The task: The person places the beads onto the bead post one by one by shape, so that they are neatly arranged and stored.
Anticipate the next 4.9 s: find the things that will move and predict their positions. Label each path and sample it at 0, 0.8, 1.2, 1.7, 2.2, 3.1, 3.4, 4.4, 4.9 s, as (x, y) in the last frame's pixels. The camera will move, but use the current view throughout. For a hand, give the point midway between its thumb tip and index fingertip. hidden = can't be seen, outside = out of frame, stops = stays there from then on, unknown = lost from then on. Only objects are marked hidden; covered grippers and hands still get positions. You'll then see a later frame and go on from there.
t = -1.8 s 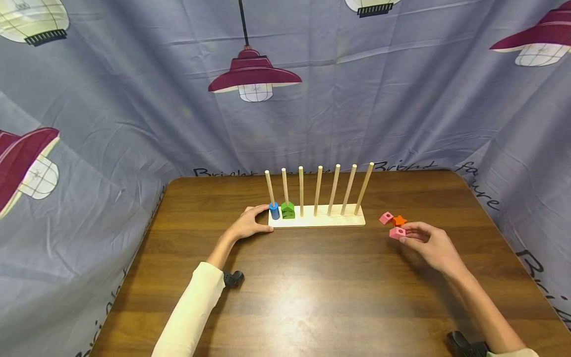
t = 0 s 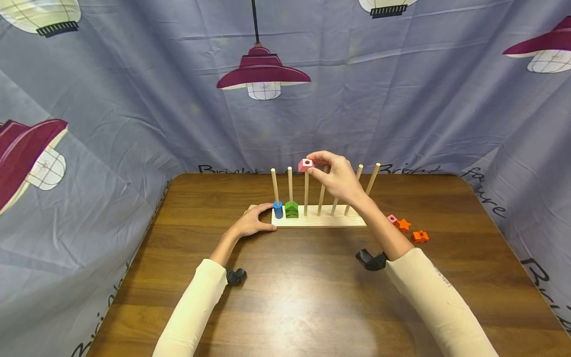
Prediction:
pink trapezoid bead: (305, 165) (306, 176) (306, 198) (304, 212) stops
pink trapezoid bead: (392, 219) (392, 219) (392, 219) (392, 219) (392, 219) (391, 221) (390, 220) (400, 173) (340, 164)
right hand: (313, 165) (315, 175) (314, 197) (314, 212) (318, 211) (397, 216) (396, 219) (407, 175) (348, 163)

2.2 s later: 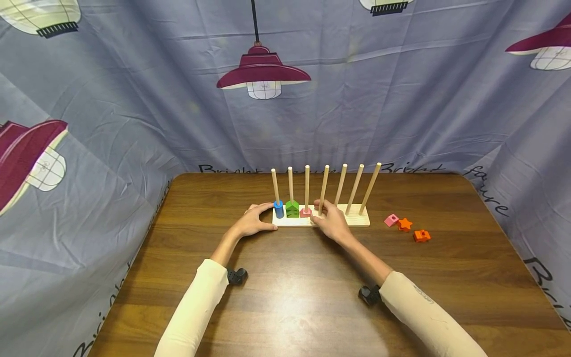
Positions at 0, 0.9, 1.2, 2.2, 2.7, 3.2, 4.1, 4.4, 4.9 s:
pink trapezoid bead: (392, 220) (392, 220) (392, 219) (401, 172) (341, 163) (314, 160) (307, 168) (306, 172) (306, 179)
right hand: (318, 210) (399, 216) (398, 218) (408, 174) (349, 163) (321, 161) (312, 167) (313, 171) (314, 179)

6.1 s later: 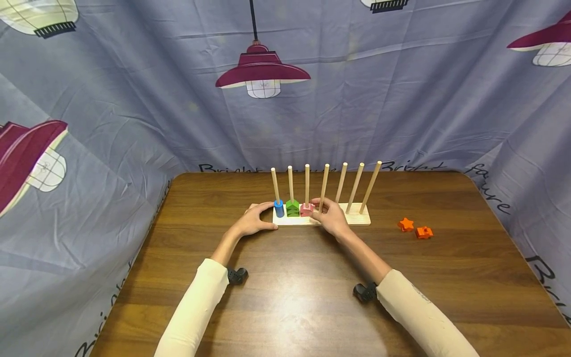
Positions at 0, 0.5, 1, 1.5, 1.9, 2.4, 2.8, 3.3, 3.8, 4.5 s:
orange star bead: (424, 232) (424, 232) (424, 232) (424, 231) (432, 218) (387, 184) (352, 165) (329, 159) (326, 170) (321, 207)
right hand: (317, 208) (361, 213) (429, 228) (427, 232) (434, 218) (391, 185) (353, 166) (332, 161) (332, 170) (326, 207)

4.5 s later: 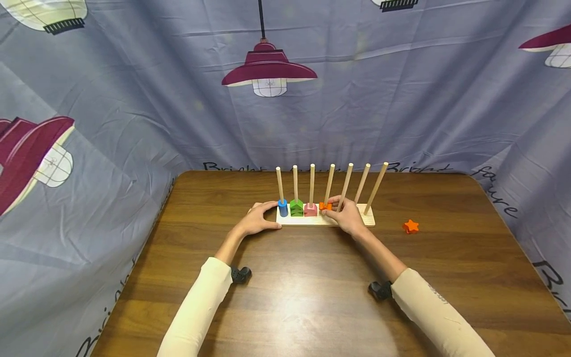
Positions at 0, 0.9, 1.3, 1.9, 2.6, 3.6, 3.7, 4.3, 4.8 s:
orange star bead: (410, 226) (410, 226) (410, 226) (409, 226) (408, 224) (394, 211) (390, 208) (349, 174) (339, 160)
right hand: (330, 207) (351, 213) (416, 209) (418, 225) (414, 226) (398, 211) (392, 208) (351, 174) (340, 160)

